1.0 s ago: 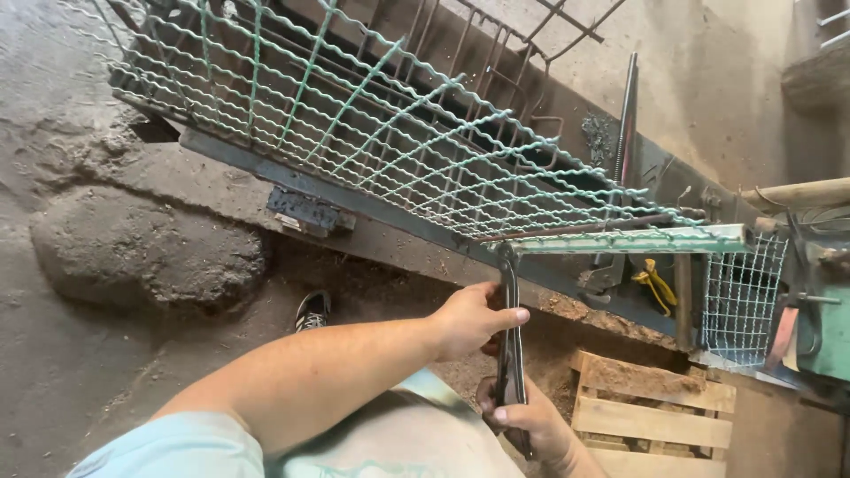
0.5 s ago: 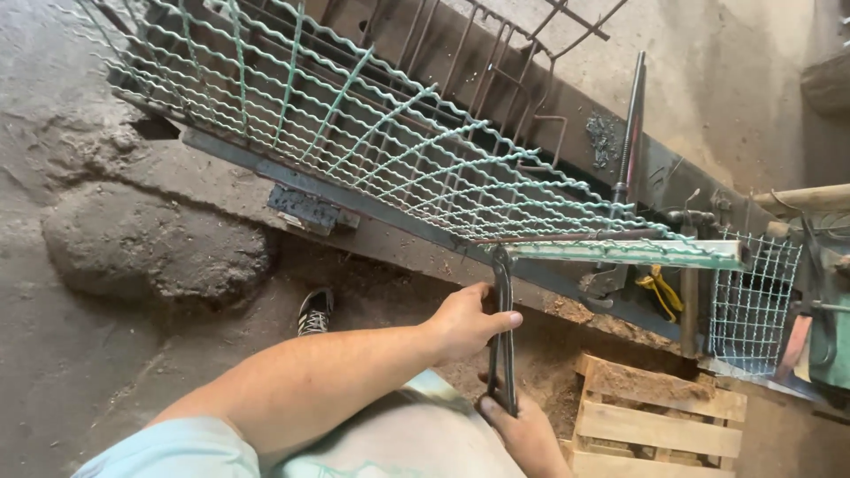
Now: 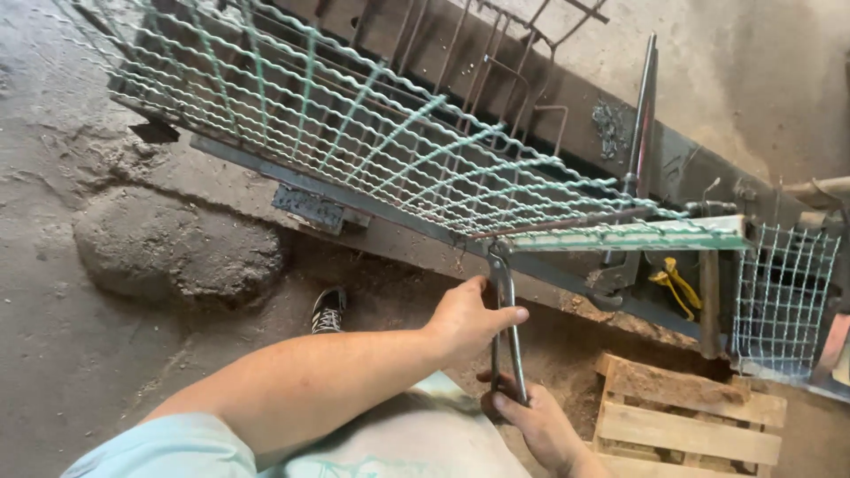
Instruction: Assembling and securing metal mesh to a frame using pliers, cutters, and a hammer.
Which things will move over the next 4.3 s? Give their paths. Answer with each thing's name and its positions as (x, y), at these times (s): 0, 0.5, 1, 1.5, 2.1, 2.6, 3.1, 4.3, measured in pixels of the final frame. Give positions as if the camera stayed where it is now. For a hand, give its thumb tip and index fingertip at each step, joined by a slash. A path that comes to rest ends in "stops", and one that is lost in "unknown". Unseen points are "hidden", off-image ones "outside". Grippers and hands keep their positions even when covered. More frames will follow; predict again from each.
long black metal pincers: (506, 325) (503, 323) (493, 320) (453, 334) (303, 283) (279, 309) (288, 317) (376, 324)
left hand: (524, 313)/(502, 304) (527, 314)/(504, 306) (520, 318)/(499, 314) (460, 340)/(472, 336) (308, 298)/(295, 314) (280, 325)/(264, 342) (285, 335)/(267, 348) (380, 348)/(374, 343)
right hand: (492, 396)/(479, 383) (501, 399)/(474, 384) (486, 398)/(461, 384) (445, 396)/(443, 414) (489, 262)/(534, 232) (495, 247)/(525, 234) (501, 246)/(521, 238) (523, 246)/(515, 235)

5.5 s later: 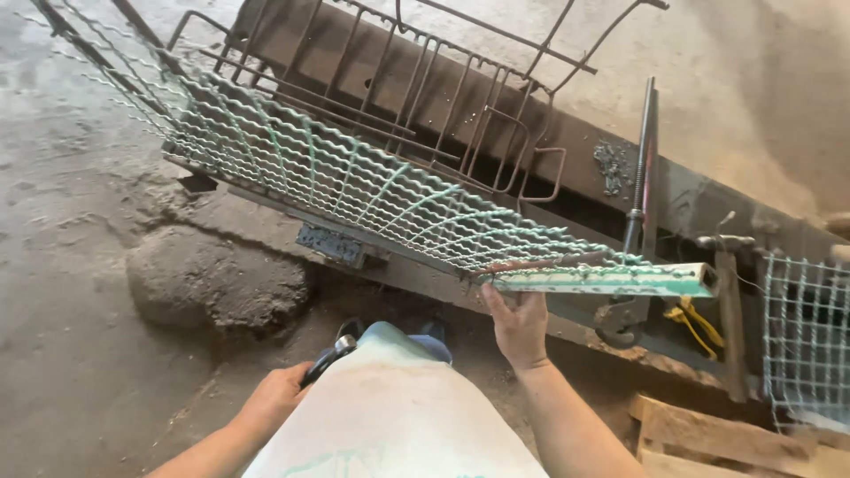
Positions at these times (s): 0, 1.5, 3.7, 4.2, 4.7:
long black metal pincers: (323, 362) (327, 355) (225, 401) (331, 412) (343, 449)
left hand: (322, 383)/(322, 378) (326, 386)/(324, 386) (227, 426)/(219, 425) (335, 434)/(327, 430) (349, 455)/(336, 438)
right hand: (486, 288)/(503, 273) (504, 276)/(498, 272) unknown

